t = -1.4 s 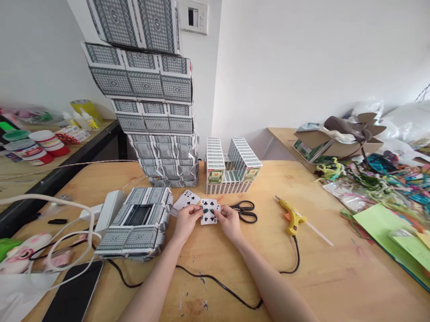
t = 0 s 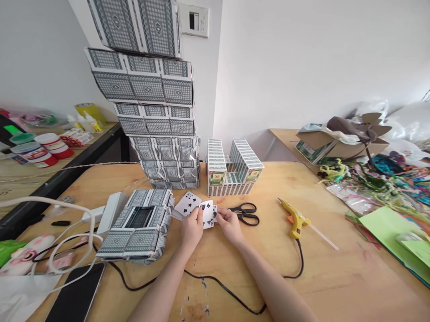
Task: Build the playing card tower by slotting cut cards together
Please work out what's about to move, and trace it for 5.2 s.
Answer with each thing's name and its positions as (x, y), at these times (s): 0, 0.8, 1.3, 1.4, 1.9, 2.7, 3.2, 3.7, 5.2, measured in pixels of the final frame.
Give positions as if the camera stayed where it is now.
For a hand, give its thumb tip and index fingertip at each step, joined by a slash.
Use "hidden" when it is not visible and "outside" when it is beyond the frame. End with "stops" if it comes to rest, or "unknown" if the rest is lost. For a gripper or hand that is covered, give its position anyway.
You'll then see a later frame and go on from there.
pair of black-suit playing cards: (208, 214) (211, 212) (211, 212) (212, 211) (219, 212) (218, 213) (211, 211) (214, 212) (218, 212)
left hand: (202, 210)/(203, 219) (206, 216)/(204, 222) (206, 216)/(204, 224) (207, 217)/(205, 225) (212, 221)/(211, 228) (210, 221)/(211, 228) (203, 216)/(204, 220) (211, 220)/(210, 224) (211, 221)/(211, 229)
right hand: (215, 213)/(208, 212) (218, 210)/(214, 206) (219, 211)/(214, 207) (219, 211)/(215, 207) (222, 212)/(220, 207) (224, 211)/(220, 211) (221, 214)/(216, 208) (222, 214)/(218, 212) (223, 211)/(219, 210)

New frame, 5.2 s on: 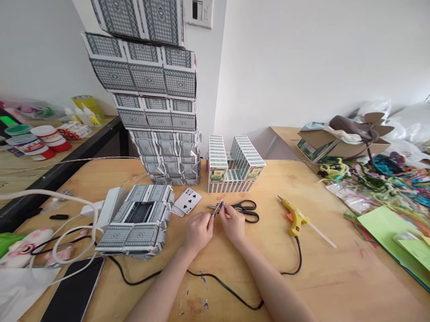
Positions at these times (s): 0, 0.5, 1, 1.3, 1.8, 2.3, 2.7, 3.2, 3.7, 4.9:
pair of black-suit playing cards: (218, 209) (214, 209) (213, 211) (211, 211) (205, 215) (202, 217) (203, 219) (210, 211) (213, 215) (212, 228)
left hand: (211, 218)/(210, 225) (209, 215)/(209, 220) (212, 215)/(212, 218) (209, 215)/(208, 222) (210, 211)/(210, 210) (210, 213)/(209, 213) (208, 211)/(206, 208) (204, 209)/(206, 203) (206, 212)/(207, 204) (203, 217)/(208, 219)
right hand: (223, 208)/(219, 206) (228, 200)/(219, 209) (219, 207)/(214, 210) (216, 208)/(214, 218) (212, 213)/(205, 223) (207, 218)/(210, 232) (208, 218)/(208, 229) (216, 209)/(211, 216) (220, 208)/(219, 207) (218, 212)/(215, 214)

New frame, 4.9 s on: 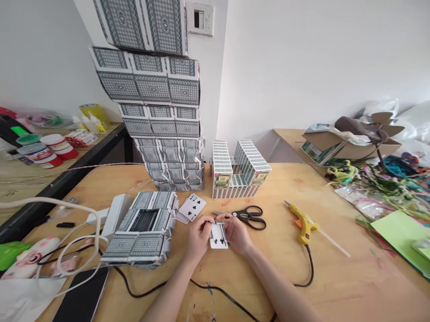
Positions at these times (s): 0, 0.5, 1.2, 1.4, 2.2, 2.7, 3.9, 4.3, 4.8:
pair of black-suit playing cards: (218, 235) (215, 233) (214, 228) (214, 230) (210, 227) (214, 215) (213, 218) (215, 222) (213, 228)
left hand: (209, 224)/(214, 226) (213, 225)/(217, 218) (212, 219)/(210, 227) (213, 218)/(208, 227) (209, 214)/(206, 222) (212, 213)/(208, 210) (205, 215)/(209, 211) (207, 216)/(210, 213) (206, 219)/(211, 219)
right hand: (224, 219)/(221, 220) (219, 221)/(222, 224) (216, 222)/(216, 225) (215, 223)/(216, 225) (216, 223)/(212, 223) (219, 218)/(223, 220) (220, 215)/(220, 215) (220, 217)/(219, 216) (219, 221)/(220, 220)

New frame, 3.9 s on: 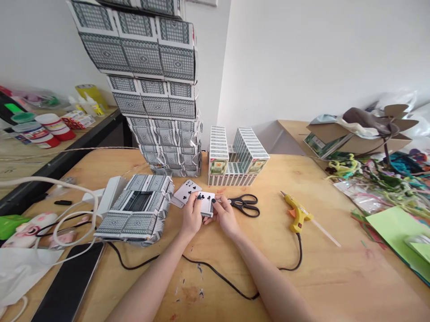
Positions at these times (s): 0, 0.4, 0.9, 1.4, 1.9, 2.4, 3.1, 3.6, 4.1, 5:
pair of black-suit playing cards: (206, 204) (208, 207) (205, 213) (208, 214) (206, 214) (208, 214) (203, 210) (206, 202) (203, 204) (213, 200)
left hand: (198, 200)/(203, 197) (200, 202)/(204, 199) (199, 204)/(204, 205) (206, 204)/(207, 201) (204, 202)/(205, 205) (207, 206)/(210, 203) (202, 199)/(204, 201) (204, 202)/(202, 193) (195, 201)/(199, 189) (192, 198)/(192, 193)
right hand: (214, 201)/(213, 201) (213, 203)/(212, 202) (212, 207)/(213, 206) (213, 207)/(215, 209) (208, 206)/(210, 208) (210, 207)/(209, 211) (209, 211)/(204, 208) (209, 207)/(209, 209) (209, 207)/(204, 206) (217, 202)/(214, 197)

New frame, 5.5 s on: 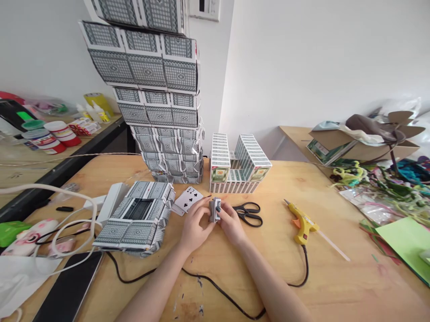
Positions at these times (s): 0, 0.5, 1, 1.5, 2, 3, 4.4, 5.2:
left hand: (212, 220)/(212, 218) (209, 218)/(210, 201) (212, 219)/(215, 204) (209, 218)/(211, 197) (214, 221)/(221, 209) (203, 219)/(209, 200) (203, 216)/(207, 198) (208, 214)/(210, 198)
right hand: (218, 210)/(216, 202) (214, 214)/(214, 205) (214, 218)/(217, 208) (215, 217)/(222, 200) (215, 221)/(216, 203) (217, 209)/(215, 206) (216, 209)/(215, 211) (215, 214)/(217, 209)

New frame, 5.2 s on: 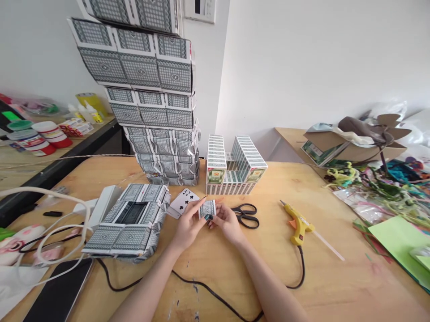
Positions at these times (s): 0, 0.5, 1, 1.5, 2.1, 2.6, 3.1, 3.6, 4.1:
pair of black-suit playing cards: (208, 210) (206, 222) (206, 225) (188, 202) hidden hidden hidden hidden hidden
five of spades playing card: (185, 200) (185, 200) (185, 200) (185, 200) (185, 200) (186, 199) (183, 201) (203, 208) (193, 213)
left hand: (204, 217)/(206, 200) (203, 212)/(203, 221) (202, 212)/(199, 225) (176, 197)/(179, 193) (127, 199)/(129, 201) (190, 209)/(192, 200) (183, 212)/(185, 210) (199, 220)/(210, 217) (191, 212)/(194, 204)
right hand: (211, 217)/(213, 211) (204, 228)/(209, 224) (207, 222)/(206, 227) (214, 209)/(206, 220) (208, 213)/(203, 222) (206, 216)/(204, 225) (206, 216)/(204, 224) (215, 208)/(210, 211) (215, 208)/(213, 213)

